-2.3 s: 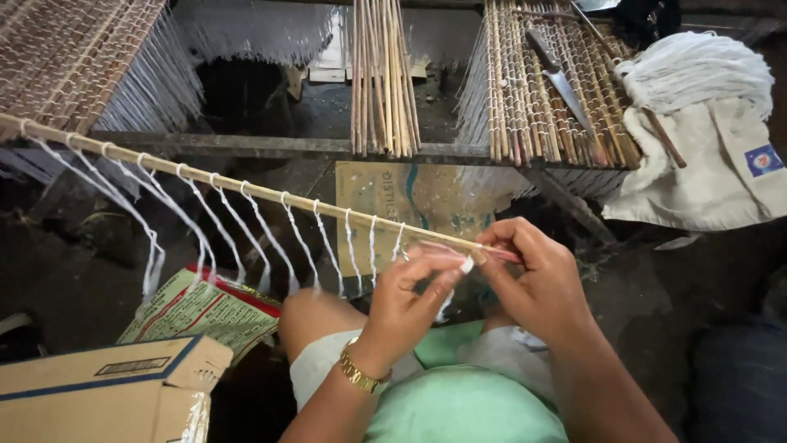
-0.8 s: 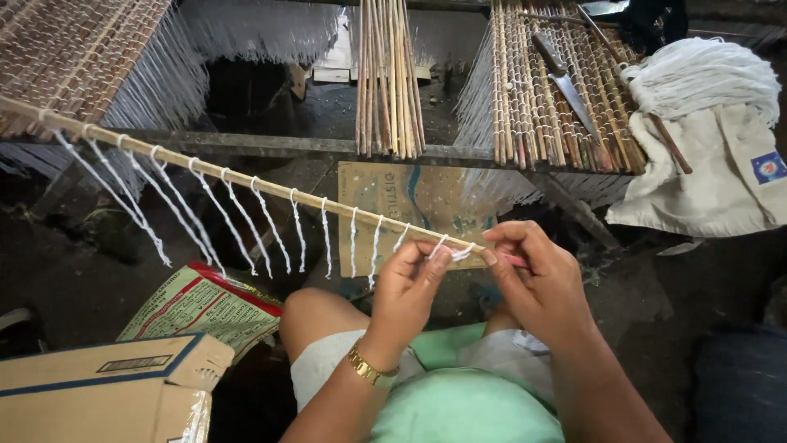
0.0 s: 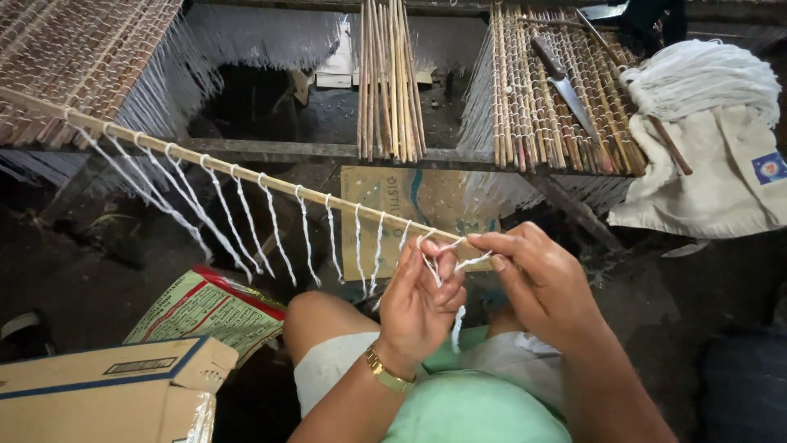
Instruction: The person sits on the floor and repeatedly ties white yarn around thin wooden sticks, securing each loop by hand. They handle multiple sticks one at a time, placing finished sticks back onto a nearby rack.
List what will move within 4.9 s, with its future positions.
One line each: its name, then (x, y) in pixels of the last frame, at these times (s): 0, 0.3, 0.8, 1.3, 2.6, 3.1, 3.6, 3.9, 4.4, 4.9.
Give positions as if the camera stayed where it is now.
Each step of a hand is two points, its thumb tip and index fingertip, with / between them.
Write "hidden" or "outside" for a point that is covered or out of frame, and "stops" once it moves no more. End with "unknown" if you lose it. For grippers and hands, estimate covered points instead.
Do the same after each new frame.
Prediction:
wooden stick with hanging white strings: (252, 176) (312, 123) (488, 123) (494, 23) (151, 66) hidden hidden hidden hidden hidden
bundle of white yarn loops: (535, 343) (535, 343) (535, 343) (535, 343) hidden hidden (555, 349) (552, 297) (407, 247) (342, 213)
left hand: (422, 251)/(436, 255) (434, 286)/(437, 299) (238, 119)/(262, 60) (243, 40)/(270, 32) (116, 132)/(112, 132) unknown
right hand: (499, 257)/(474, 238) (559, 215)/(538, 188) (700, 160)/(702, 154) (631, 175)/(634, 173) unknown

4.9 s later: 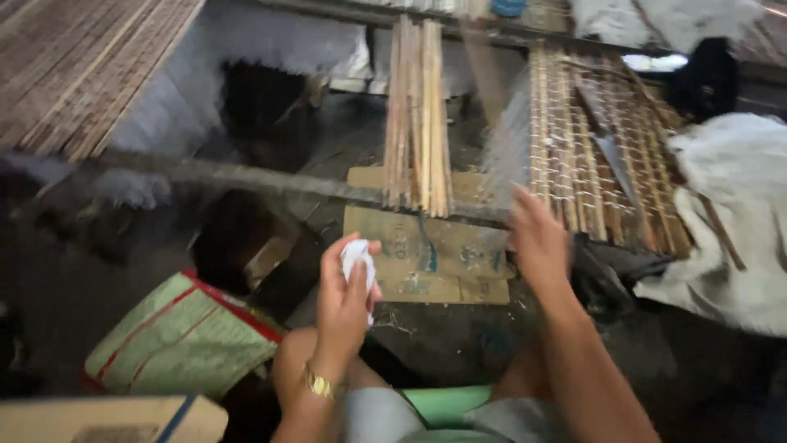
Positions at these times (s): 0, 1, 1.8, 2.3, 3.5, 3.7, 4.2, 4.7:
thin wooden stick: (494, 105) (562, 371) (532, 325) (572, 344) (582, 345) (581, 341) (434, 262) (442, 309)
bundle of white yarn loops: (359, 271) (428, 288) (454, 305) (457, 308) (469, 304) (470, 305) (318, 252) (453, 307)
left hand: (365, 264)/(360, 238) (425, 284)/(433, 275) (448, 302)/(446, 284) (435, 295)/(438, 294) (449, 298)/(448, 277) (444, 292)/(446, 275) (300, 239)/(267, 240) (300, 259)/(296, 242)
right hand: (519, 211)/(512, 189) (469, 313)/(487, 311) (491, 310)/(494, 311) (490, 313)/(497, 312) (482, 306)/(492, 308) (484, 305)/(491, 306) (617, 275)/(614, 273) (525, 343)/(528, 336)

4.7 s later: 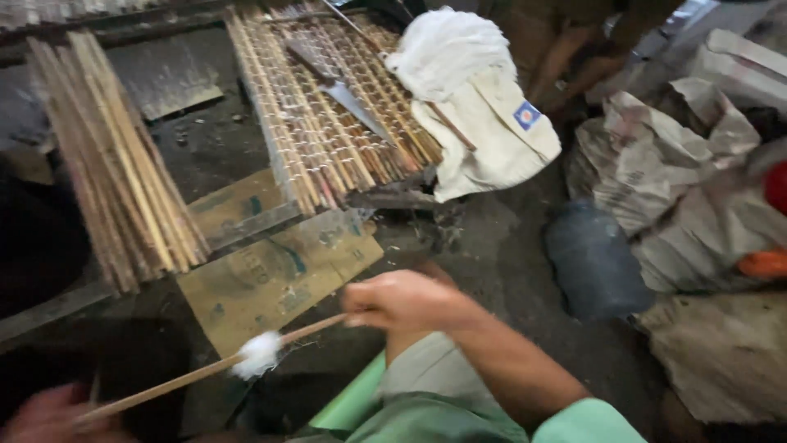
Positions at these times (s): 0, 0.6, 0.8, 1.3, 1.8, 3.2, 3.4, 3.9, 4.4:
thin wooden stick: (277, 343) (276, 351) (296, 348) (320, 366) (317, 373) (316, 381) (343, 349) (359, 272) (369, 313)
bundle of white yarn loops: (258, 354) (325, 340) (326, 356) (329, 386) (336, 398) (327, 424) (324, 400) (382, 358) (357, 349)
left hand: (79, 409)/(63, 393) (334, 346)/(326, 329) (325, 360)/(328, 349) (285, 396)/(309, 391) (267, 415)/(293, 418) (214, 405)/(239, 427) (130, 441)/(138, 438) (208, 395)/(237, 400) (141, 415)/(120, 378)
right hand: (351, 330)/(354, 319) (321, 327)/(315, 325) (336, 341)/(333, 333) (337, 375)/(353, 358) (355, 366)/(351, 359) (332, 385)/(337, 383) (344, 359)/(337, 347) (386, 280)/(382, 269) (376, 319)/(379, 304)

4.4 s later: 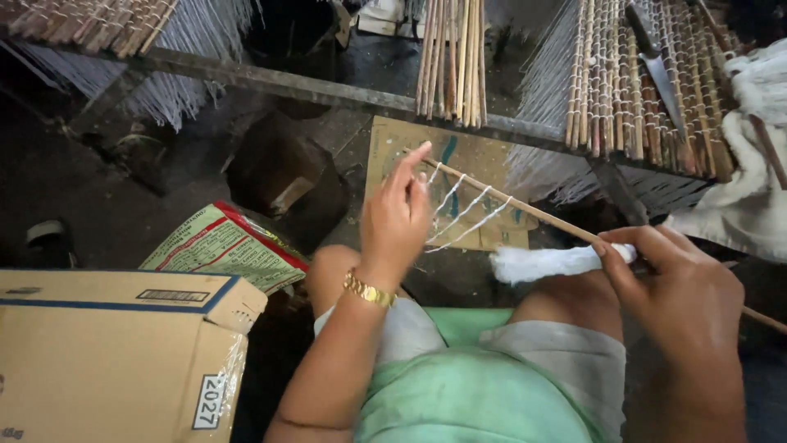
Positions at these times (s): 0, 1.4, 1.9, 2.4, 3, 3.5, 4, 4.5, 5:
thin wooden stick: (596, 240) (585, 250) (452, 195) (452, 191) (445, 182) (429, 190) (443, 180) (448, 191) (451, 184)
bundle of white yarn loops: (559, 261) (538, 268) (531, 269) (542, 262) (524, 271) (538, 269) (527, 264) (530, 270) (520, 269)
left hand: (421, 181)/(431, 148) (504, 234)/(513, 221) (513, 234)/(509, 228) (533, 259)/(531, 248) (493, 230)/(504, 230) (540, 268)/(530, 262) (492, 227)/(487, 219) (487, 231)/(476, 224) (422, 190)/(437, 203)
right hand: (602, 247)/(609, 240) (572, 248)/(572, 238) (583, 248)/(568, 239) (566, 261)/(566, 247) (562, 256)/(573, 252) (560, 251)/(560, 251) (561, 254)/(564, 249) (562, 256)/(565, 250) (552, 251)/(556, 244)

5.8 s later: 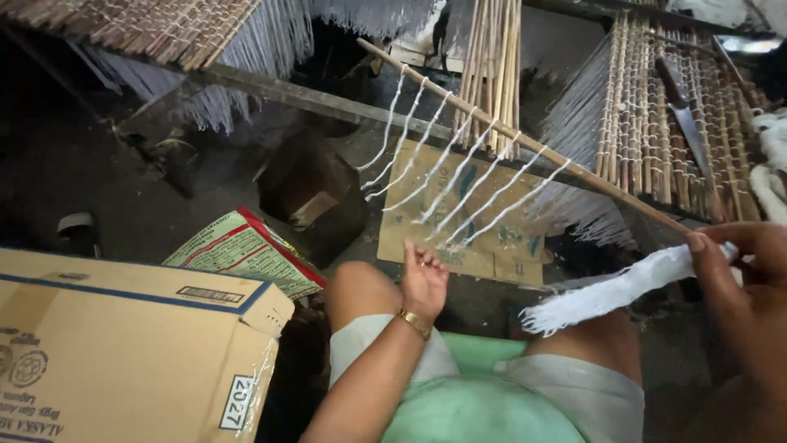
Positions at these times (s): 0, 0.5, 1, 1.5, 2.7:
thin wooden stick: (590, 178) (453, 198) (449, 187) (417, 187) (416, 165)
bundle of white yarn loops: (621, 285) (556, 297) (566, 299) (572, 294) (576, 295)
left hand: (408, 241)/(422, 260) (543, 252)/(557, 254) (557, 273)/(563, 276) (565, 298)/(562, 287) (557, 279)/(544, 268)
right hand: (693, 241)/(699, 242) (606, 286)/(595, 275) (599, 284)/(606, 289) (612, 280)/(601, 292) (604, 271)/(599, 288)

